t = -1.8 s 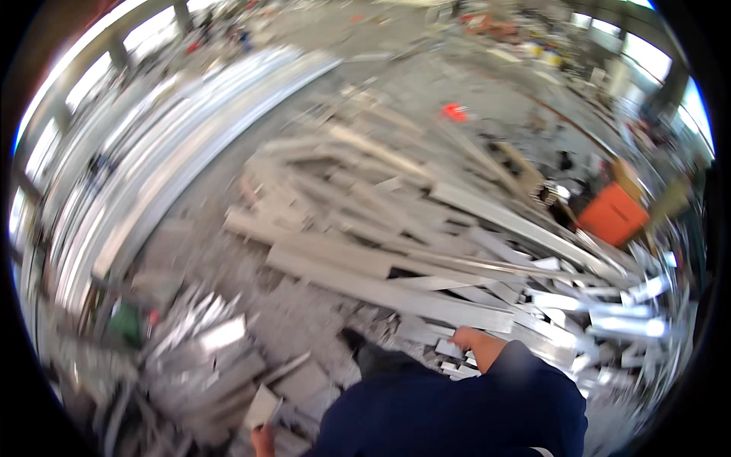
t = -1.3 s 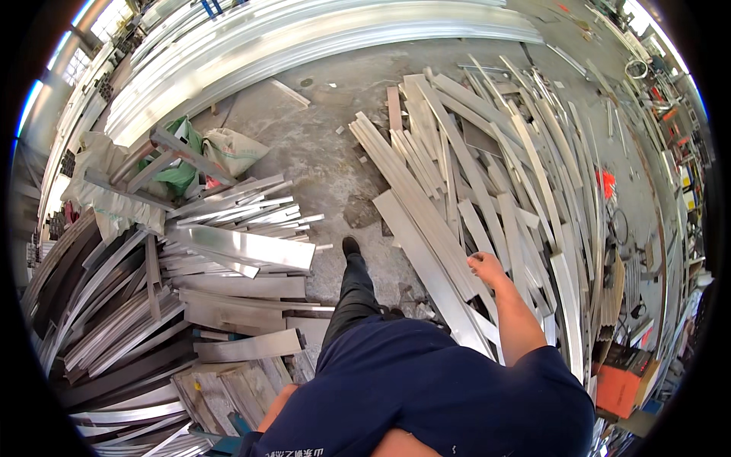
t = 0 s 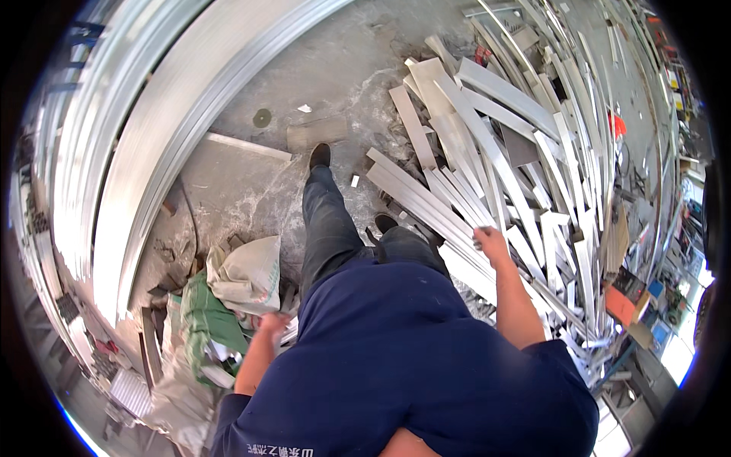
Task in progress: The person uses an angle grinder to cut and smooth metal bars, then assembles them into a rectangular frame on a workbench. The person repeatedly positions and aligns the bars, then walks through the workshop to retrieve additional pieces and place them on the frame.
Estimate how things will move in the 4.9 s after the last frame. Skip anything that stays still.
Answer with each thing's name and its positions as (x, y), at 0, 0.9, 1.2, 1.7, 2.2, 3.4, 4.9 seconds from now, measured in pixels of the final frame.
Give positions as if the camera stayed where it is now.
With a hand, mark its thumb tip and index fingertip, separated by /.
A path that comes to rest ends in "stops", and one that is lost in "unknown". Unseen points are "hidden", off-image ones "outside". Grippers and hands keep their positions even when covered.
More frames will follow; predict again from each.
small thin dark metal piece: hidden (391, 291) (397, 320) (399, 321) (414, 286) hidden outside
left hand: (287, 317)/(286, 314) (257, 200)/(254, 201) (284, 197)/(280, 196) (285, 211)/(279, 205) (234, 199)/(233, 200) outside outside
right hand: (474, 232)/(473, 233) (390, 287)/(388, 290) (398, 313)/(393, 315) (400, 314)/(395, 315) (414, 277)/(410, 281) (474, 29)/(468, 45) outside

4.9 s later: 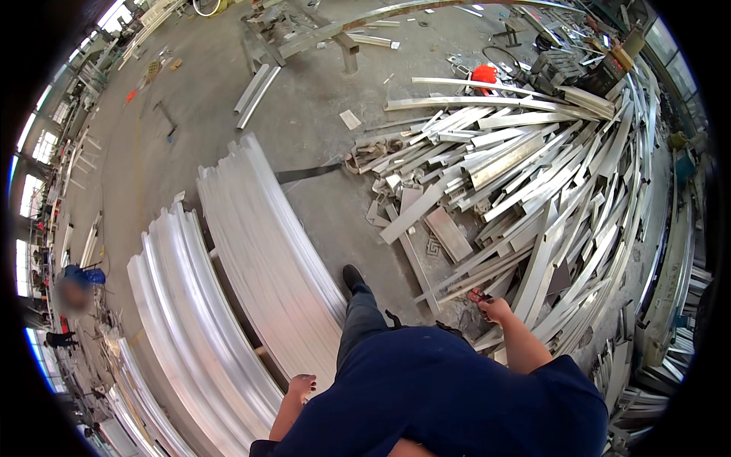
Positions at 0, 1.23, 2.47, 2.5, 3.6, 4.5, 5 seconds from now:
small thin dark metal piece: (483, 298) hidden (345, 133) (354, 128) (443, 45) (468, 4) outside
left hand: (314, 377)/(313, 376) (253, 115)/(250, 119) (270, 51)/(267, 56) (270, 51)/(267, 56) (342, 8)/(337, 12) (350, 7)/(347, 11) outside
right hand: (479, 304)/(483, 311) (396, 123)/(401, 137) (348, 125)/(345, 132) (357, 120)/(355, 126) (438, 42)/(440, 48) (465, 1)/(466, 6) outside

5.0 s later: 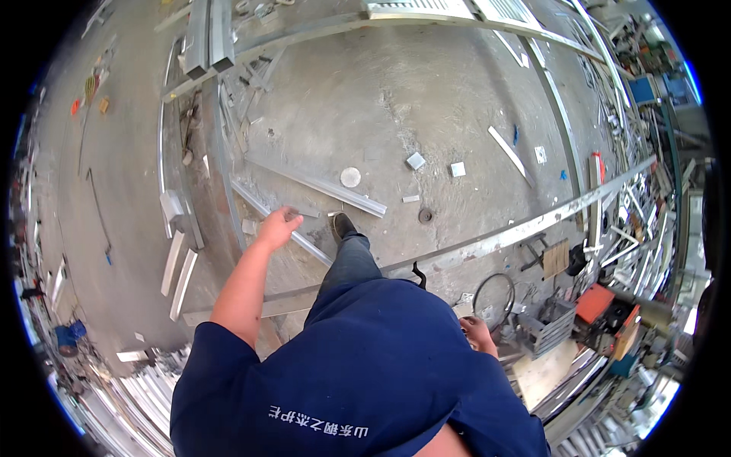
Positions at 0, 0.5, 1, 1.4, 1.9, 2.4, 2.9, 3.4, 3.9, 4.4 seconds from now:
small thin dark metal piece: (467, 327) (488, 229) (407, 74) (373, 72) (350, 63) (412, 108) (450, 203) (479, 162) (510, 79) (513, 66)
left hand: (300, 222)/(292, 214) (275, 252)/(270, 254) (303, 266)/(304, 274) (312, 254)/(314, 264) (321, 266)/(323, 273) (205, 222)/(208, 226) (291, 70)/(285, 72) (362, 17)/(354, 15) (384, 13)/(378, 8) outside
right hand: (463, 317)/(461, 319) (479, 222)/(480, 228) (396, 70)/(400, 76) (360, 71)/(367, 75) (337, 63)/(345, 67) (399, 109)/(409, 118) (448, 188)/(446, 196) (471, 147)/(465, 156) (501, 75)/(498, 81) (507, 63)/(507, 70)

